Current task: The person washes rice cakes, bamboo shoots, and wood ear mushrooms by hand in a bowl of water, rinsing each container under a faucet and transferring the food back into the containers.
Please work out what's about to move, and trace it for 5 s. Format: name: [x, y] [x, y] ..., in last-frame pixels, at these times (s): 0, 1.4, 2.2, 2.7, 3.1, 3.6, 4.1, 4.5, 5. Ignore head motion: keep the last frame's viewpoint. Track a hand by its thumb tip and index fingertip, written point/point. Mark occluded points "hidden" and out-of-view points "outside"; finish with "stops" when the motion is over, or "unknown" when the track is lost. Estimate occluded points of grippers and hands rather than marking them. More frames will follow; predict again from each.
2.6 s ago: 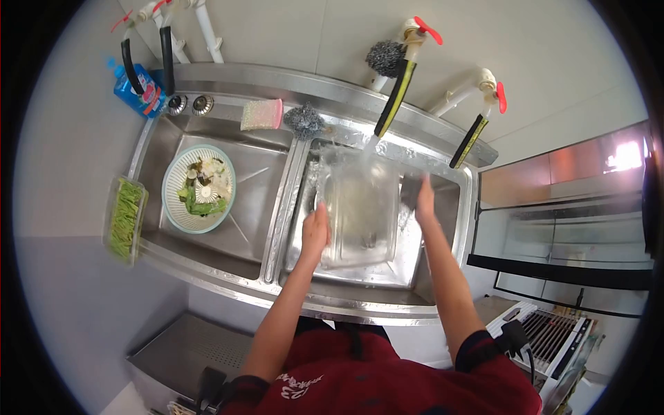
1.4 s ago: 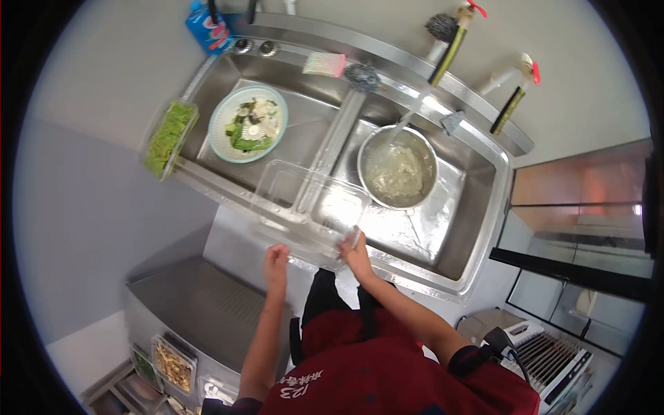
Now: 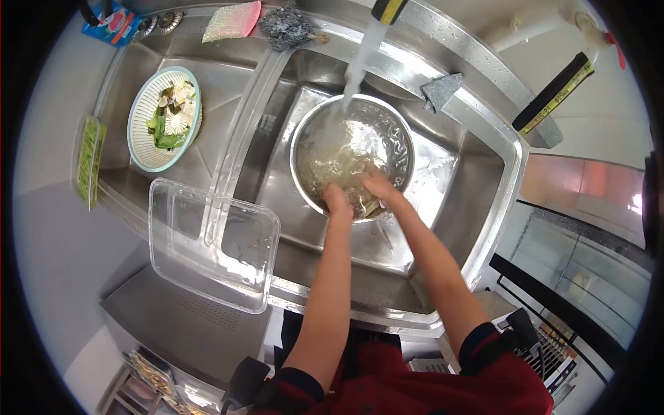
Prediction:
pale yellow bamboo shoot strips: [350, 187] [205, 240] [205, 240] [205, 240] [205, 240] [205, 240] [205, 240] [205, 240] [206, 250]
left hand: [335, 178]/[337, 173] [352, 207]/[337, 185] [342, 165]/[348, 172] [236, 226]/[240, 220] [176, 278]/[179, 269] [220, 305]/[230, 300] [184, 309]/[194, 304] [140, 250]/[141, 241] [160, 262]/[160, 267]
right hand: [353, 178]/[359, 164] [352, 143]/[354, 124] [356, 163]/[349, 166] [254, 225]/[254, 219] [352, 184]/[354, 167] [352, 161]/[349, 161] [337, 127]/[330, 142] [227, 240]/[247, 217] [264, 248]/[278, 250]

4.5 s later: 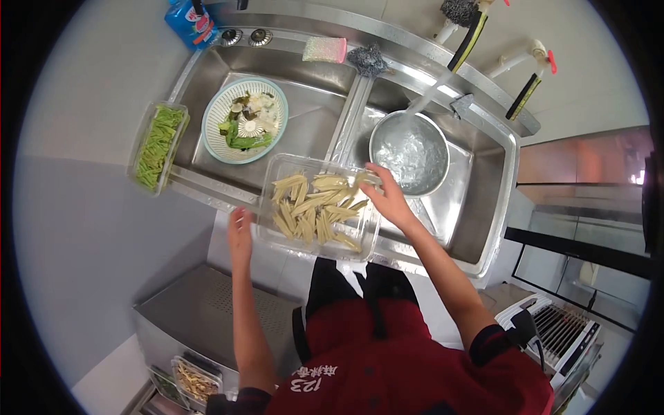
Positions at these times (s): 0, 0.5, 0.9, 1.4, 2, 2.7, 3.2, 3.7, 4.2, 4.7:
clear plastic container: [321, 206] [314, 216] [343, 221] [348, 224] [348, 224] [291, 249] [196, 379] [243, 412] [260, 407] [260, 407]
pale yellow bamboo shoot strips: [316, 207] [314, 216] [339, 219] [342, 224] [349, 225] [291, 249] [196, 379] [245, 413] [260, 408] [260, 408]
left hand: [251, 215]/[246, 210] [267, 229]/[263, 236] [293, 240]/[287, 245] [340, 247]/[332, 223] [341, 249]/[323, 225] [260, 354]/[251, 341] [216, 411]/[211, 409] outside outside outside
right hand: [370, 183]/[378, 171] [369, 207]/[378, 209] [389, 207]/[398, 205] [357, 240]/[348, 218] [386, 234]/[379, 218] [333, 236]/[325, 225] [198, 368]/[187, 356] [245, 412]/[232, 402] [205, 376]/[204, 366] [197, 374]/[197, 373]

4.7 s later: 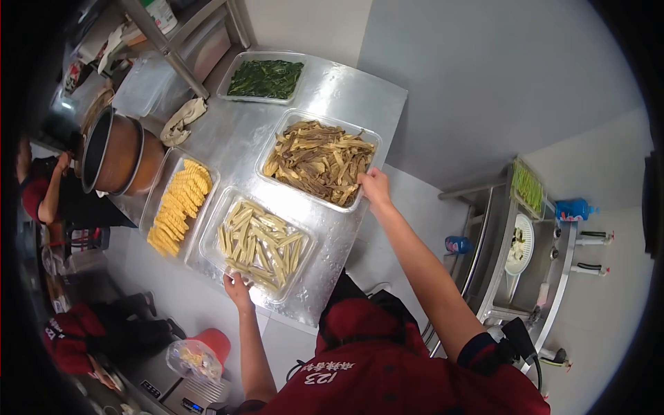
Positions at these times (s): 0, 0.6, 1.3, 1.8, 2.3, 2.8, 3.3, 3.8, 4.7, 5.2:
stainless steel bowl: [481, 345] [481, 345] [487, 361] [534, 377] [491, 349] [481, 337] [484, 337] stops
clear plastic container: [320, 160] [489, 326] outside outside outside [504, 374] [515, 372] [499, 364] [500, 364] [505, 361]
brown bamboo shoot strips: [320, 161] [482, 319] outside outside outside [486, 373] [486, 332] stops
left hand: [238, 272]/[236, 267] [433, 303]/[434, 293] [499, 352]/[501, 350] [543, 366]/[544, 367] [498, 334]/[499, 334] [483, 325]/[479, 323] [486, 321]/[483, 320] [500, 331]/[500, 328] [503, 352]/[501, 352] [505, 336]/[498, 332]
right hand: [360, 179]/[364, 181] [475, 366]/[478, 369] outside outside outside [496, 389]/[500, 389] [506, 386]/[508, 384] [484, 385]/[485, 387] [486, 383]/[487, 386] [492, 383]/[491, 386]

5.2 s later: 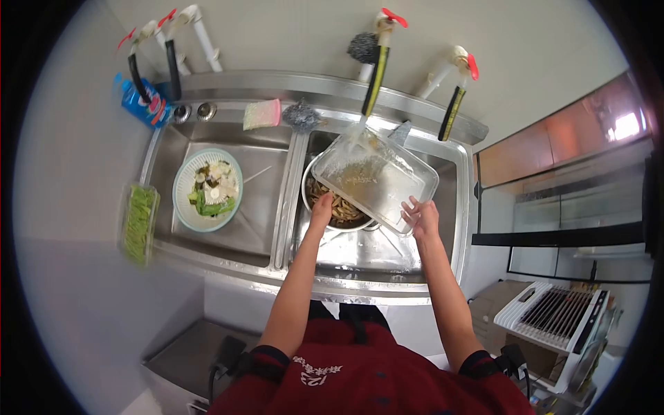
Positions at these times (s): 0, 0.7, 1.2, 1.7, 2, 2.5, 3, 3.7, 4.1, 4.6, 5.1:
clear plastic container: [376, 177] [213, 165] [344, 189] [352, 198] [367, 193] [356, 188] [359, 188] [340, 192] [334, 191] [338, 196] [350, 171]
grey scouring cloth: [400, 133] [400, 133] [400, 133] [397, 133] [388, 133] [346, 160] [350, 171] [382, 191] [366, 203] [352, 222] [397, 191]
left hand: [328, 193]/[328, 194] [233, 190]/[248, 175] [283, 178]/[304, 177] [316, 203]/[316, 188] [327, 199]/[331, 185] [318, 193]/[324, 180] [326, 196]/[327, 187] [314, 200]/[306, 179] [311, 196]/[302, 172] [329, 214]/[316, 190] [334, 181]/[335, 176]
right hand: [416, 204]/[422, 202] [219, 200]/[221, 191] [387, 198]/[393, 199] [392, 133]/[397, 131] [396, 131]/[391, 133] [368, 165]/[353, 159] [348, 169]/[345, 157] [377, 190]/[380, 178] [367, 196]/[366, 194] [354, 214]/[350, 215] [391, 198]/[392, 197]

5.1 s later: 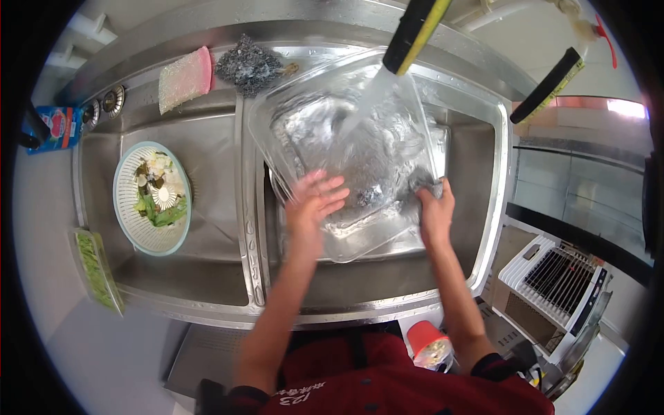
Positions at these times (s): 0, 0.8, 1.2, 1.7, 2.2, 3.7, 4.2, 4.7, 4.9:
clear plastic container: [348, 156] [347, 154] [358, 151] [343, 139] [365, 182] [410, 214] [397, 176] [299, 278] [257, 305]
grey scouring cloth: [426, 186] [434, 198] [359, 115] hidden hidden [408, 78] stops
left hand: [322, 194]/[321, 170] [320, 183]/[318, 172] [321, 167]/[330, 164] [347, 193]/[324, 177] [297, 184]/[315, 192] [391, 278]/[381, 277] [395, 292]/[379, 262] outside/[258, 394] [202, 368]/[201, 345]
right hand: [415, 196]/[414, 190] [426, 199]/[429, 186] [350, 148]/[345, 120] [345, 200]/[353, 173] [445, 171]/[434, 188] [460, 136]/[456, 112] [440, 207]/[451, 179] [347, 300]/[344, 274] [315, 304]/[316, 279]

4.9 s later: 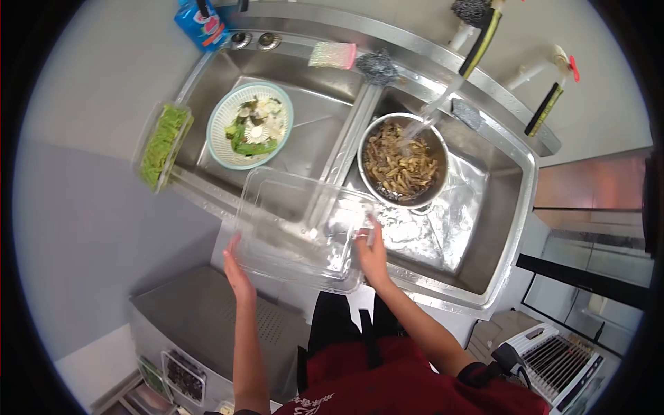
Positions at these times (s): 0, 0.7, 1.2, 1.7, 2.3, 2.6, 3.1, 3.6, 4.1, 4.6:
brown bamboo shoot strips: [400, 162] [398, 158] [401, 165] [398, 154] [400, 161] [400, 157] [398, 156] [401, 166] [395, 157] [417, 153]
left hand: [222, 248]/[234, 232] [432, 208]/[430, 195] [382, 134]/[376, 134] [389, 163]/[376, 156] [384, 164]/[368, 168] [389, 147]/[382, 154] [386, 166]/[368, 163] [389, 140]/[383, 138] [393, 157]/[386, 161] [418, 151]/[415, 154]
right hand: [360, 238]/[371, 218] [394, 173]/[398, 157] [383, 138]/[387, 129] [406, 179]/[403, 154] [412, 156]/[416, 145] [407, 144]/[403, 146] [386, 176]/[385, 155] [397, 151]/[396, 141] [399, 153]/[398, 157] [427, 149]/[424, 148]

